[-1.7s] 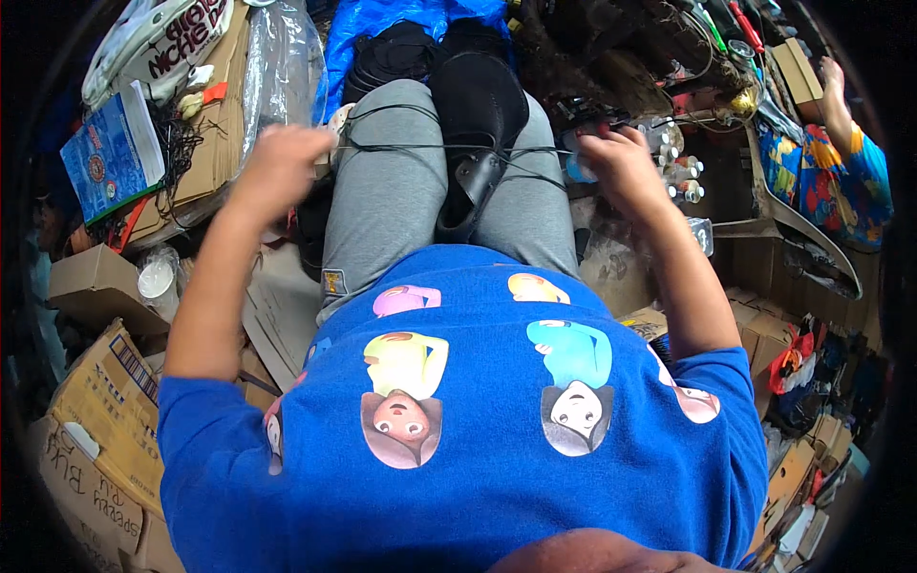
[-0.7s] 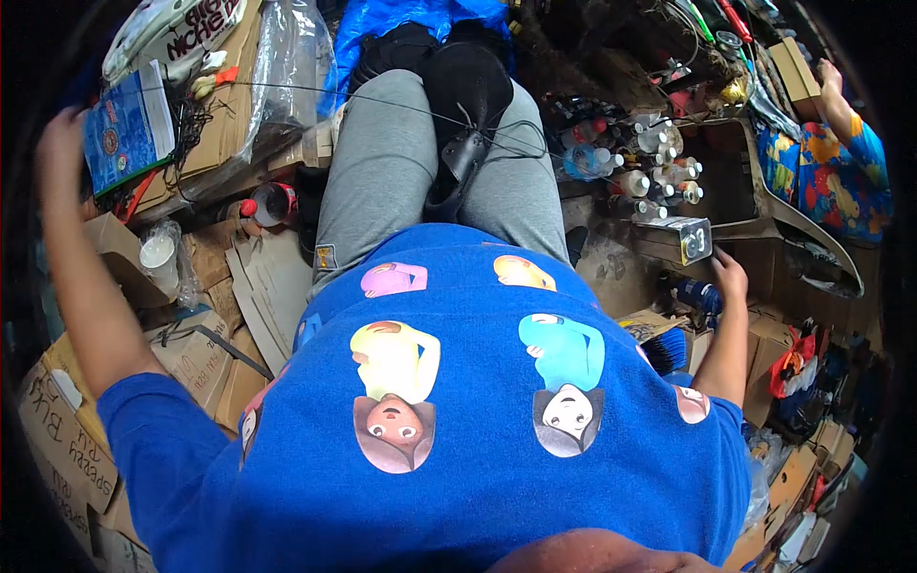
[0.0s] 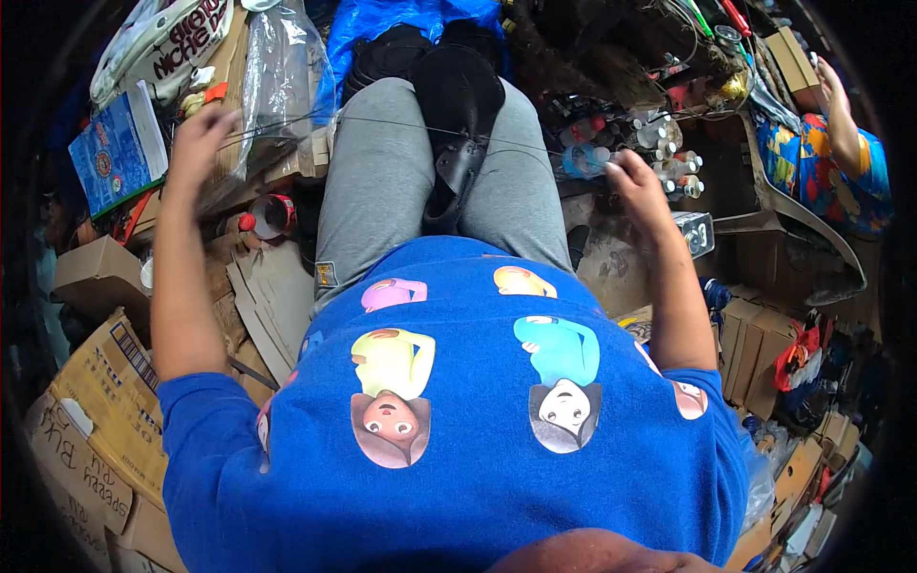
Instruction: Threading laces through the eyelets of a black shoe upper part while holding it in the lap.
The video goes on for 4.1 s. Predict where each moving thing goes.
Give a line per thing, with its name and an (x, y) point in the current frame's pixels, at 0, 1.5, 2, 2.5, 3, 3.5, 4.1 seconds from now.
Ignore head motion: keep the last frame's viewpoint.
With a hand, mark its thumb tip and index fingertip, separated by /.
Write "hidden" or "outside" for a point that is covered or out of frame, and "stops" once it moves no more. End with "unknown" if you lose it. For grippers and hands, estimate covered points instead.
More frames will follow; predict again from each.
black shoe upper: (458, 122) (464, 146) (456, 149) (460, 122) stops
thin black lace: (456, 132) (484, 142) (476, 125) (491, 143) (461, 138) (453, 129) (448, 132)
left hand: (235, 113)/(233, 123) (465, 141)/(484, 134) (464, 117)/(488, 101) (410, 112)/(416, 85) (401, 156)/(412, 136) (306, 69)/(338, 62) (316, 74)/(311, 101)
right hand: (604, 164)/(609, 172) (509, 157)/(496, 146) (491, 138)/(488, 132) (495, 183)/(511, 170) (682, 163)/(669, 156) (505, 140)/(514, 127) (569, 100)/(568, 119)

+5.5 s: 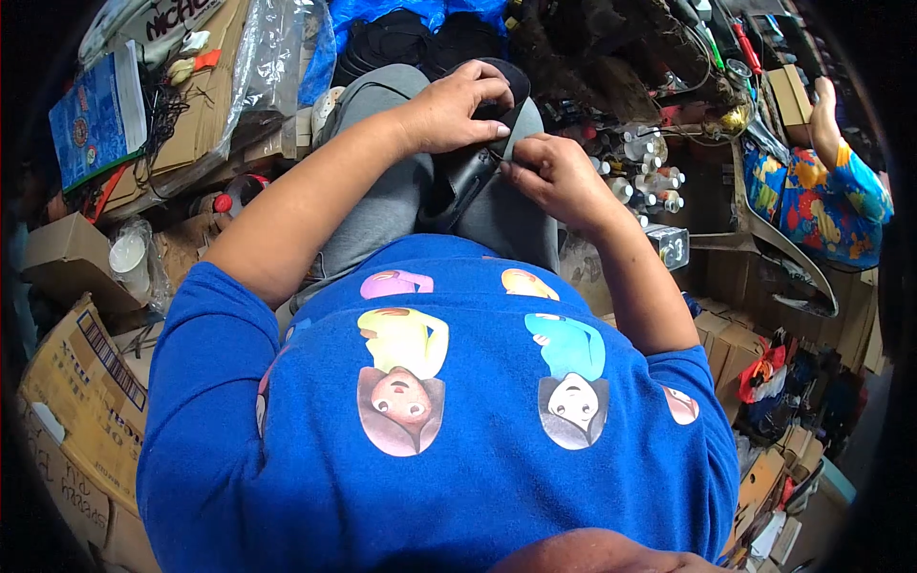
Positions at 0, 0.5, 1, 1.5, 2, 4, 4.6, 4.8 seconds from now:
black shoe upper: (477, 155) (474, 139) (469, 138) (466, 141) (469, 134) (466, 136) (474, 133) (475, 133)
thin black lace: (496, 155) (498, 145) (491, 145) (494, 140) (475, 138) (479, 138) (492, 145) (490, 149)
left hand: (500, 134)/(509, 106) (482, 122)/(495, 112) (474, 125)/(496, 118) (467, 132)/(500, 122) (416, 109)/(448, 92) (453, 139)/(458, 127) (456, 132)/(456, 122) (459, 134)/(464, 125)
right hand: (504, 173)/(527, 174) (531, 164)/(514, 145) (521, 156)/(508, 142) (521, 152)/(506, 139) (514, 160)/(505, 143) (493, 148)/(490, 138) (524, 163)/(530, 160) (569, 152)/(564, 150)

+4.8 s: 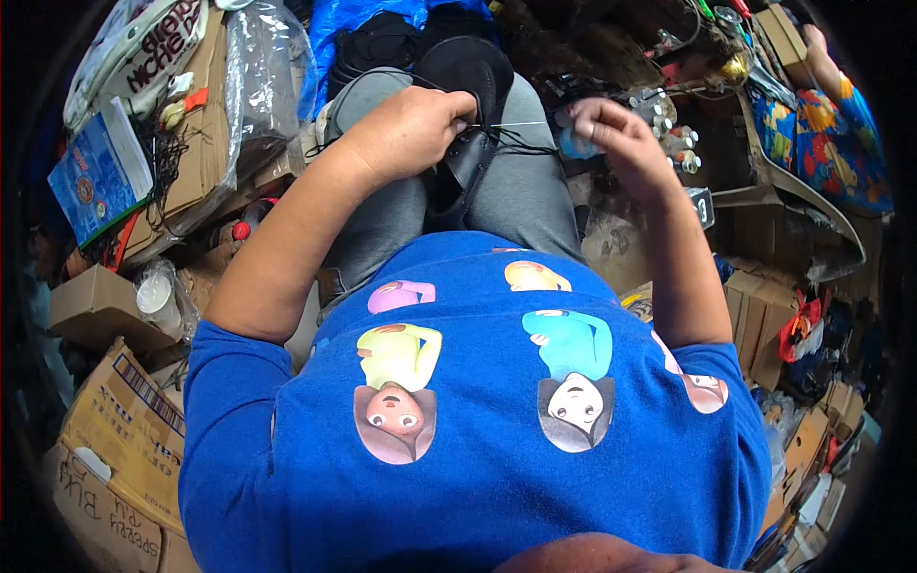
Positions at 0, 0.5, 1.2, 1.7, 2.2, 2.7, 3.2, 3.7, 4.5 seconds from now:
thin black lace: (496, 135) (495, 128) (472, 127) (469, 139) (482, 115) (477, 123) (463, 124) (473, 125) (490, 124)
left hand: (462, 124)/(465, 115) (454, 125)/(458, 116) (389, 136)/(405, 126) (253, 45)/(295, 59) unknown
right hand: (576, 126)/(571, 125) (561, 135)/(560, 135) (538, 128)/(527, 121) (623, 43)/(587, 49) (725, 227)/(729, 216) (531, 151)/(543, 151) (617, 152)/(624, 162) (619, 120)/(612, 104) (489, 135)/(501, 121)

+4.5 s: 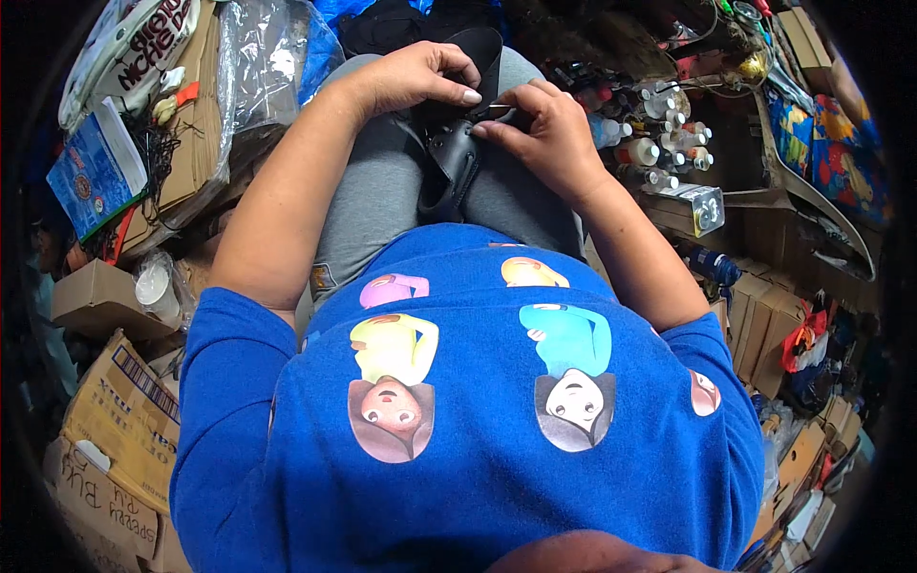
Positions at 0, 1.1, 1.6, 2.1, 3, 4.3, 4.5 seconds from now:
thin black lace: (489, 115) (519, 92) (489, 110) (464, 100) (442, 123) (485, 117) (483, 117)
left hand: (475, 103)/(468, 98) (480, 121)/(491, 108) (468, 101)/(473, 106) (465, 108)/(467, 114) (311, 65)/(303, 62) (475, 113)/(483, 98) (478, 112)/(480, 102)
right hand: (487, 127)/(500, 112) (560, 104)/(544, 110) (513, 100)/(508, 79) (468, 76)/(491, 73) (529, 104)/(518, 90) (530, 117)/(516, 108) (517, 119)/(506, 111)

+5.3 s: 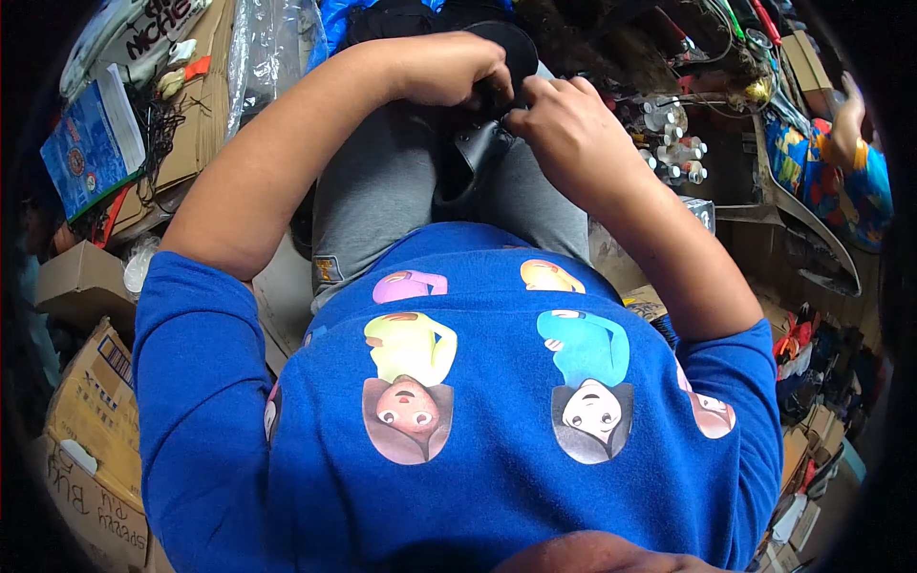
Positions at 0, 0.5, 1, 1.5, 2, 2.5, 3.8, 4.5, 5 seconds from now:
black shoe upper: (479, 122) (484, 111) (484, 111) (484, 111) (501, 107) (503, 119) (492, 122) stops
thin black lace: (502, 119) (496, 113) (500, 116) (498, 116) (526, 134) (526, 134) (525, 138) (522, 136) (525, 126)
left hand: (472, 98)/(509, 92) (480, 79)/(498, 41) (353, 33)/(358, 66) (308, 36)/(325, 58) (485, 186)/(481, 124) (491, 143)/(497, 114) (506, 105)/(526, 97) (499, 116)/(529, 99) (504, 118)/(535, 103)
right hand: (531, 129)/(520, 128) (530, 104)/(527, 98) (639, 75)/(612, 71) (629, 141)/(618, 147) (523, 87)/(541, 46) (525, 96)/(547, 80) (564, 138)/(546, 120) (561, 143)/(547, 127) (558, 131)/(538, 120)

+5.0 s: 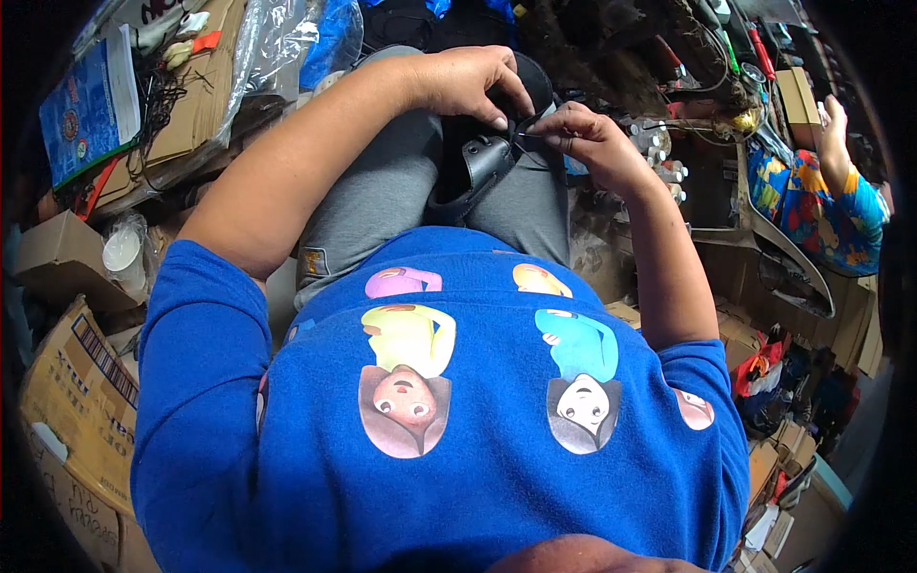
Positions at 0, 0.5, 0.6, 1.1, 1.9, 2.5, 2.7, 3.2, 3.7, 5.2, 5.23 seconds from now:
thin black lace: (517, 136) (518, 135) (513, 135) (472, 118) (481, 127) (502, 135) (503, 135) (505, 135) (510, 138) (497, 118) (504, 120)
left hand: (496, 127)/(528, 115) (493, 129)/(524, 114) (491, 128)/(522, 112) (351, 62)/(360, 51) (418, 117)/(429, 112) (457, 121)/(481, 117) (462, 125)/(482, 120) (470, 133)/(482, 118) (475, 123)/(472, 115) (288, 39)/(311, 33) (306, 2)/outside
right hand: (548, 143)/(529, 131) (545, 146)/(528, 134) (536, 147)/(521, 134) (543, 157)/(524, 139) (541, 173)/(514, 145) (546, 149)/(518, 133) (544, 150)/(517, 133) (525, 153)/(515, 128) (528, 141)/(531, 136) (649, 110)/(631, 104) (660, 91)/(635, 81)

